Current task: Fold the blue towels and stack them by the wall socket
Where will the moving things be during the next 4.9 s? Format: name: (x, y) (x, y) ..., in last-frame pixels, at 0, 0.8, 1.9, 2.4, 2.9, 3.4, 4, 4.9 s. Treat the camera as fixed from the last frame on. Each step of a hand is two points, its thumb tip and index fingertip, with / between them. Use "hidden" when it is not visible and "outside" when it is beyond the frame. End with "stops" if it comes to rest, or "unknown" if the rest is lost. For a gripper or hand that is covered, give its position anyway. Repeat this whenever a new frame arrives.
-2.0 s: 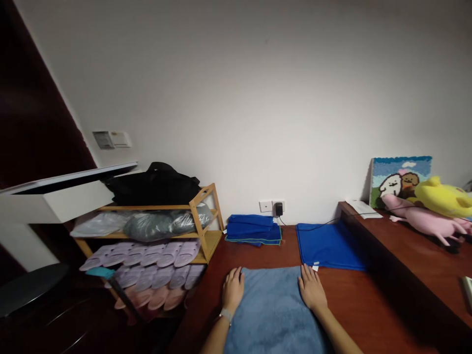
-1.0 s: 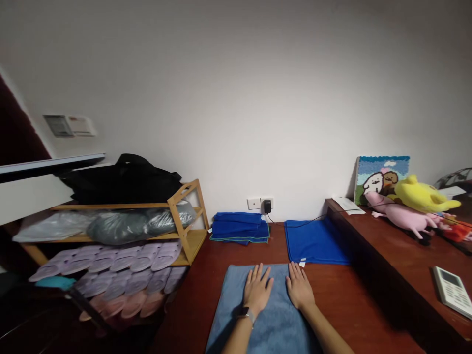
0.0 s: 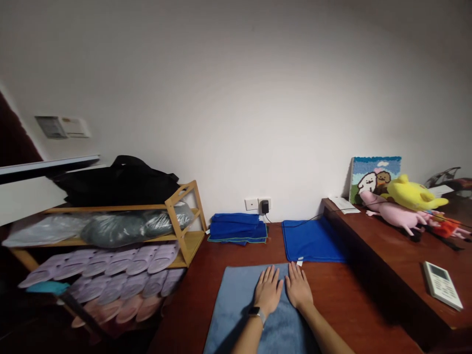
left hand: (281, 280)/(280, 268) (228, 279)/(222, 268) (227, 275)/(221, 265) (280, 299)/(276, 281) (226, 321)/(220, 300) (254, 318)/(252, 296) (208, 348)/(205, 321) outside
right hand: (287, 277)/(290, 264) (278, 273)/(282, 261) (280, 271)/(283, 260) (280, 292)/(282, 276) (283, 292)/(285, 276) (285, 317)/(288, 295) (285, 318)/(288, 296) (291, 350)/(292, 320)

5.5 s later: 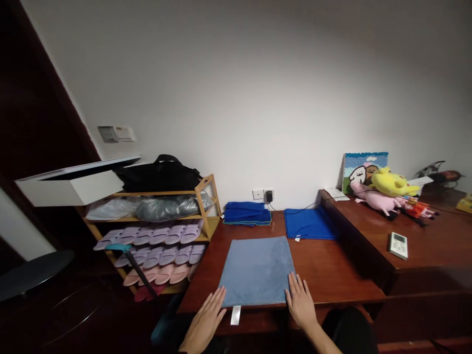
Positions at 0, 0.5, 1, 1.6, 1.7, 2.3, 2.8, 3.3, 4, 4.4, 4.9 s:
left hand: (224, 311)/(228, 290) (237, 298)/(242, 282) (274, 283)/(269, 269) (230, 286)/(225, 273) (230, 287)/(225, 273) (235, 279)/(228, 267) (263, 263)/(257, 253) (239, 264)/(232, 256) (237, 266)/(230, 257) (274, 247)/(271, 240) (239, 246)/(234, 241)
right hand: (286, 291)/(288, 275) (285, 289)/(288, 274) (286, 290)/(286, 275) (288, 279)/(288, 267) (287, 270)/(287, 259) unknown

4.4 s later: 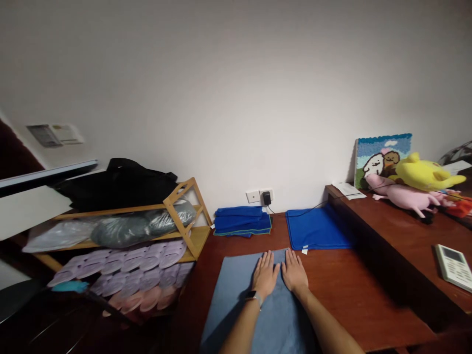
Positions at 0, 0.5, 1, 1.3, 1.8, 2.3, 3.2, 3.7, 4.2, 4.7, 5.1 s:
left hand: (278, 266)/(273, 254) (234, 266)/(227, 257) (256, 263)/(252, 252) (276, 267)/(269, 256) (229, 265)/(224, 256) (276, 269)/(273, 257) (228, 282)/(224, 270) (270, 284)/(267, 267) (234, 300)/(227, 284) stops
right hand: (284, 264)/(287, 251) (284, 264)/(287, 252) (283, 263)/(286, 251) (284, 264)/(286, 251) (283, 263)/(287, 250) (284, 263)/(285, 251) (286, 284)/(288, 268) (286, 283)/(288, 267) (285, 282)/(288, 266) (291, 305)/(294, 284) (291, 304)/(293, 283)

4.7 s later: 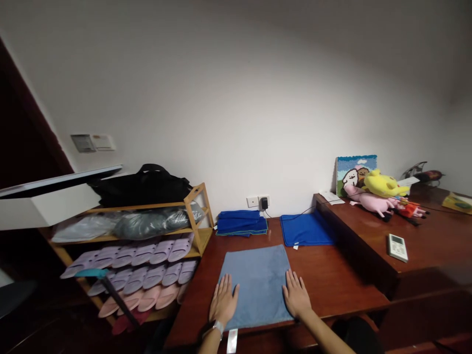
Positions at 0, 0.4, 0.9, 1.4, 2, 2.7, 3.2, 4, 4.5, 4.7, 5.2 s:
light grey-blue towel: (256, 283) (256, 283) (256, 283) (256, 283) (256, 283) (256, 283) (256, 283) (264, 320) (258, 296) (258, 289) (257, 283)
left hand: (238, 287)/(231, 276) (236, 288)/(231, 276) (271, 288)/(266, 275) (233, 296)/(227, 284) (241, 291)/(241, 277) (224, 315)/(223, 296) (214, 346)/(219, 335) (198, 263)/(202, 257) (227, 260)/(227, 263) (227, 258)/(229, 255) (230, 255)/(235, 250)
right hand: (285, 288)/(287, 274) (284, 287)/(286, 273) (284, 287)/(285, 272) (284, 287)/(286, 273) (284, 293)/(287, 278) (285, 293)/(287, 278) (303, 330)/(290, 317) (311, 250)/(310, 250) (284, 252)/(284, 257) (284, 250)/(283, 251) (282, 249)/(278, 244)

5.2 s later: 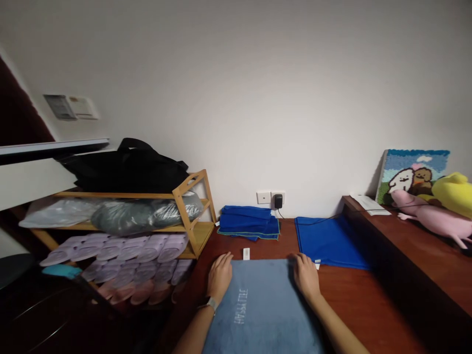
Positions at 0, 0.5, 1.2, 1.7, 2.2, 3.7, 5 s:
left hand: (230, 263)/(237, 256) (279, 273)/(276, 259) (237, 273)/(235, 260) (295, 275)/(291, 262) (232, 280)/(228, 266) (224, 316)/(219, 295) (220, 351)/(216, 318)
right hand: (298, 264)/(293, 255) (292, 273)/(295, 260) (292, 272)/(294, 259) (292, 275)/(291, 260) (291, 271)/(294, 258) (300, 307)/(302, 287) (303, 327)/(304, 302)

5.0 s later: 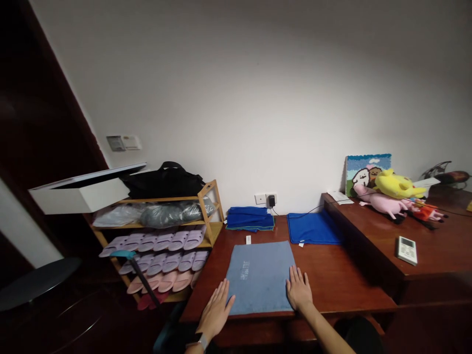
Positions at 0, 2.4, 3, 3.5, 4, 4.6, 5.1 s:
light grey-blue towel: (261, 275) (261, 275) (237, 285) (282, 323) (306, 215) (310, 254) (310, 253)
stack of flat royal blue towels: (313, 228) (314, 258) stops
left hand: (233, 298)/(229, 282) (198, 328)/(212, 303) (193, 303)/(197, 297) (233, 278)/(233, 274) (275, 199)/(277, 198) (284, 281)/(291, 277) unknown
right hand: (288, 281)/(290, 269) (294, 297)/(293, 283) (274, 303)/(268, 301) (347, 284)/(340, 282) (351, 195)/(346, 194) (354, 281)/(348, 278) (353, 273)/(348, 271)

